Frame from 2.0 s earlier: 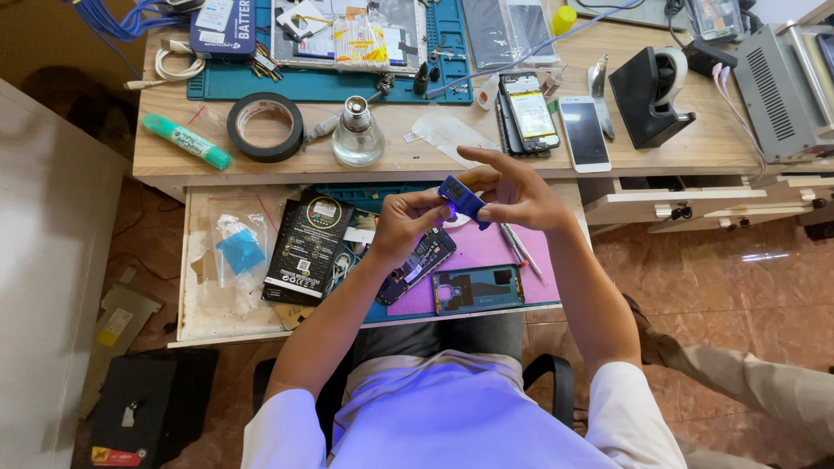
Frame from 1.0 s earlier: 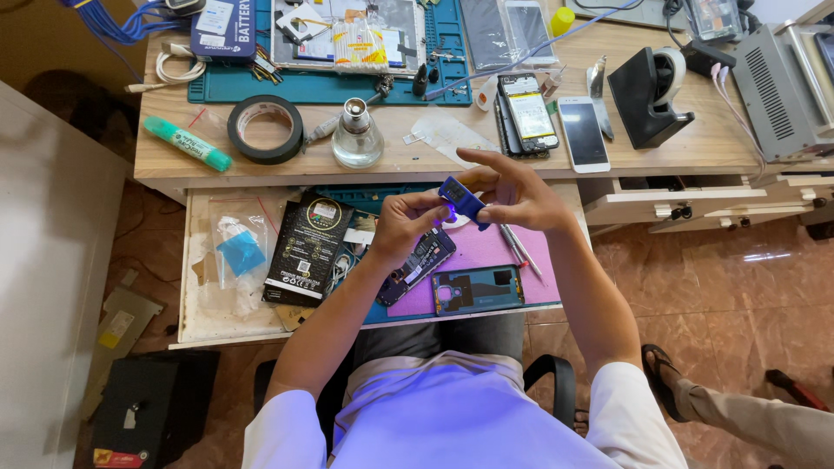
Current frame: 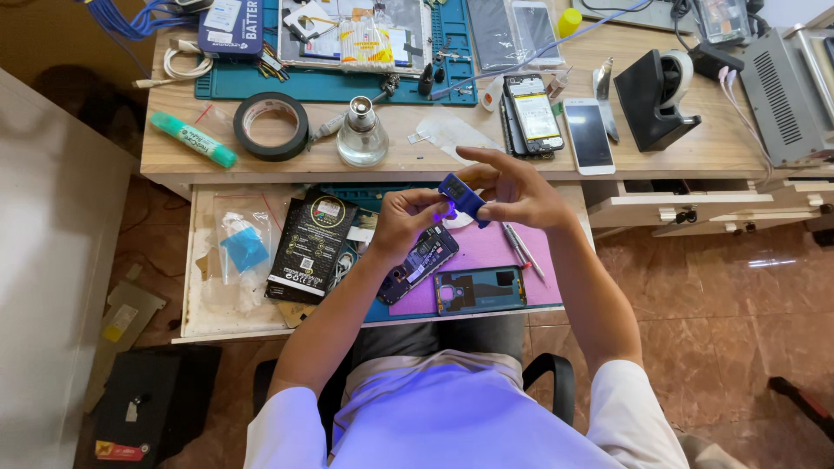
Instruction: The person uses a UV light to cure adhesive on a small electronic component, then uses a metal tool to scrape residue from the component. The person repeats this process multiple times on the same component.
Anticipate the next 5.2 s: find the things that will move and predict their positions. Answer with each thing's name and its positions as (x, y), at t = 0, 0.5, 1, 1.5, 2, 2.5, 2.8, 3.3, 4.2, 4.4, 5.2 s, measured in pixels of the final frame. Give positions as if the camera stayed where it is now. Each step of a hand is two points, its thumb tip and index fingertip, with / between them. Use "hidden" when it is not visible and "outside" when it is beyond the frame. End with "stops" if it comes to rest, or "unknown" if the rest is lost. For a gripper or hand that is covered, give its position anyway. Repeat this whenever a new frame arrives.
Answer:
blue and yellow UV lamp: (464, 198) (440, 185) (429, 185) (445, 174) (475, 31) (498, 43) stops
small electronic component: (450, 205) (425, 192) (416, 192) (413, 191) (412, 192) (413, 190) (411, 188) (427, 191) (434, 198) stops
left hand: (453, 208)/(452, 200) (428, 194)/(427, 187) (420, 197)/(418, 188) (412, 195)/(413, 190) (405, 192)/(409, 188) (405, 190)/(409, 186) (405, 192)/(407, 185) (422, 200)/(420, 188) (431, 200)/(434, 195) (431, 200)/(432, 195) (431, 198)/(437, 190)
right hand: (478, 218)/(459, 150) (456, 204)/(428, 139) (445, 201)/(415, 141) (449, 185)/(433, 146) (471, 47)/(478, 1) (485, 37)/(510, 31) (485, 5)/outside (437, 200)/(432, 191) (440, 203)/(439, 204) (441, 204)/(438, 204) (439, 195)/(439, 192)

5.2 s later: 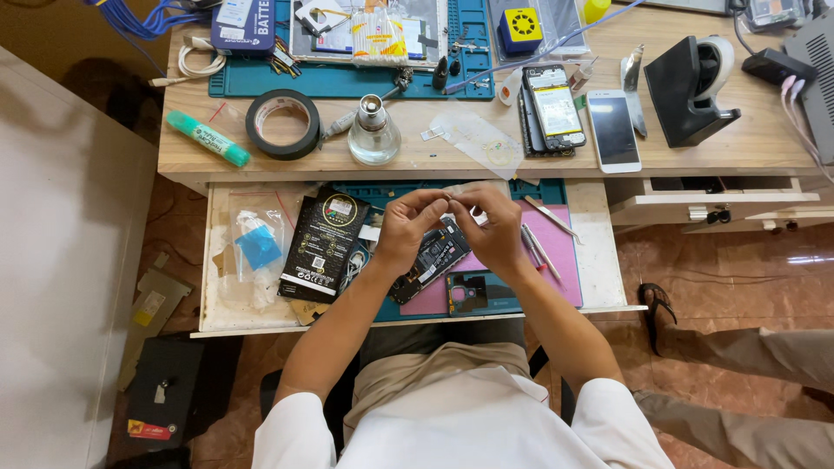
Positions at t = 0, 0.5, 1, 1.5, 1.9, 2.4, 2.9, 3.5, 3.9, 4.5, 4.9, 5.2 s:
small electronic component: (450, 198) (451, 208) (446, 197) (434, 189) (433, 190) (430, 191) stops
silver metal scraping tool: (540, 249) (540, 249) (540, 249) (540, 249) (541, 249) (563, 231) (543, 141) (514, 140) (521, 185) (494, 187) stops
left hand: (443, 202)/(449, 193) (448, 214)/(452, 211) (443, 202)/(442, 195) (426, 194)/(426, 190) (425, 194)/(425, 191) (424, 194)/(423, 191) (422, 193)/(420, 190) (424, 194)/(423, 191) (422, 197)/(422, 192) stops
right hand: (450, 200)/(451, 197) (457, 203)/(445, 195) (454, 192)/(452, 195) (554, 219)/(554, 219) (552, 258)/(553, 245) (572, 253)/(570, 243) (512, 143)/(513, 141) (493, 140)/(501, 141) (496, 182)/(494, 176) (470, 184)/(472, 187) (466, 184)/(469, 187) (464, 187)/(466, 191)

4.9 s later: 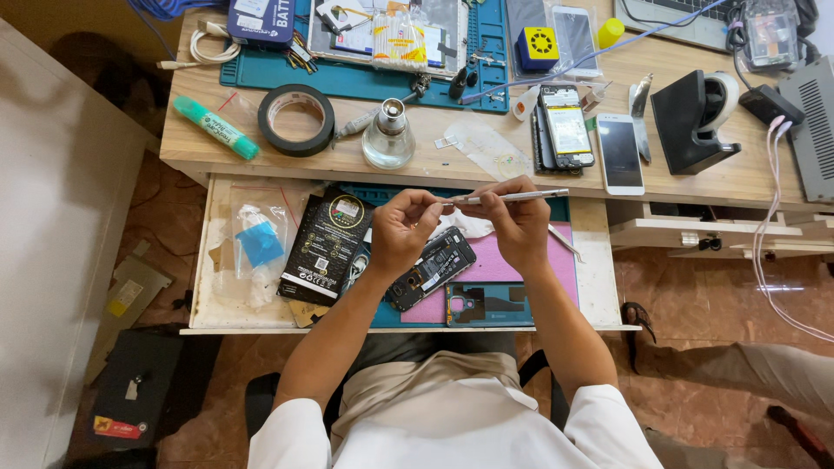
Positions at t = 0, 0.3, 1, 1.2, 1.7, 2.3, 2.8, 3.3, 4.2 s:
small electronic component: (446, 202) (445, 201) (444, 202) (444, 201) (443, 201) (409, 102) (380, 64) (438, 37) (460, 209)
silver metal scraping tool: (512, 197) (511, 198) (509, 198) (509, 197) (509, 197) (539, 191) (524, 191) (536, 191) (534, 219)
left hand: (439, 207)/(440, 204) (439, 207)/(440, 203) (439, 207)/(440, 203) (438, 207)/(439, 204) (438, 207)/(439, 204) (400, 108)/(403, 105) (365, 70)/(370, 71) (420, 44)/(425, 54) (453, 210)/(454, 208)
right hand: (486, 193)/(488, 195) (484, 195)/(485, 199) (481, 197)/(484, 198) (482, 196)/(484, 197) (481, 195)/(483, 195) (518, 183)/(519, 184) (500, 185)/(499, 185) (509, 187)/(509, 184) (501, 217)/(505, 211)

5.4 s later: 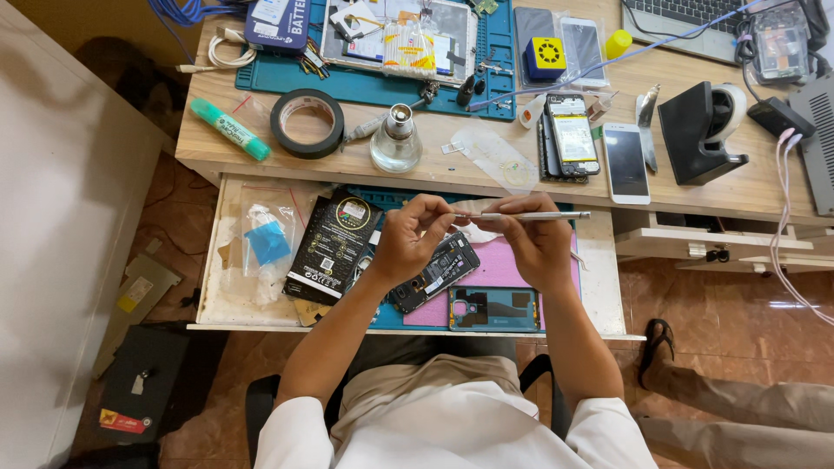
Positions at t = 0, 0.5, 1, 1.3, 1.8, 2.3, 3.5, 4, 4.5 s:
small electronic component: (460, 215) (463, 216) (463, 216) (463, 215) (458, 204) (478, 58) (448, 173) (449, 176) (466, 180)
silver metal scraping tool: (530, 216) (531, 214) (529, 213) (528, 213) (554, 214) (540, 229) (537, 159) (554, 160) (564, 167)
left hand: (453, 217)/(454, 213) (454, 220)/(455, 216) (455, 218)/(456, 214) (454, 219)/(454, 215) (451, 210)/(452, 206) (466, 67)/(466, 65) (438, 178)/(439, 176) (440, 179)/(441, 179) (458, 184)/(459, 181)
right hand: (500, 216)/(503, 212) (498, 210)/(501, 215) (496, 211)/(499, 215) (496, 210)/(499, 213) (528, 207)/(526, 210) (519, 223)/(518, 225) (515, 153)/(520, 158) (529, 149)/(533, 156) (531, 165)/(525, 168)

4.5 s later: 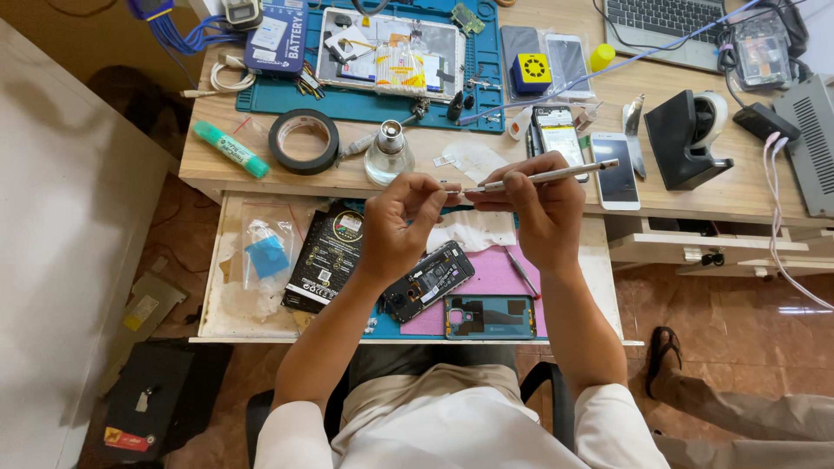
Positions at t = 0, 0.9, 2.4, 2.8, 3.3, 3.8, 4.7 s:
small electronic component: (452, 191) (461, 199) (461, 158) (460, 160) (460, 162) (463, 220) (464, 224)
silver metal scraping tool: (543, 176) (544, 169) (567, 123) (563, 127) (564, 133) (559, 205) (555, 212)
left hand: (445, 195)/(446, 193) (452, 202)/(454, 199) (449, 161)/(453, 156) (449, 165)/(453, 160) (449, 168)/(453, 163) (449, 227)/(449, 222) (453, 232)/(453, 226)
right hand: (512, 175)/(508, 178) (506, 170)/(500, 175) (513, 126)/(512, 127) (509, 134)/(509, 133) (509, 139)/(511, 139) (519, 209)/(521, 202) (512, 218)/(514, 211)

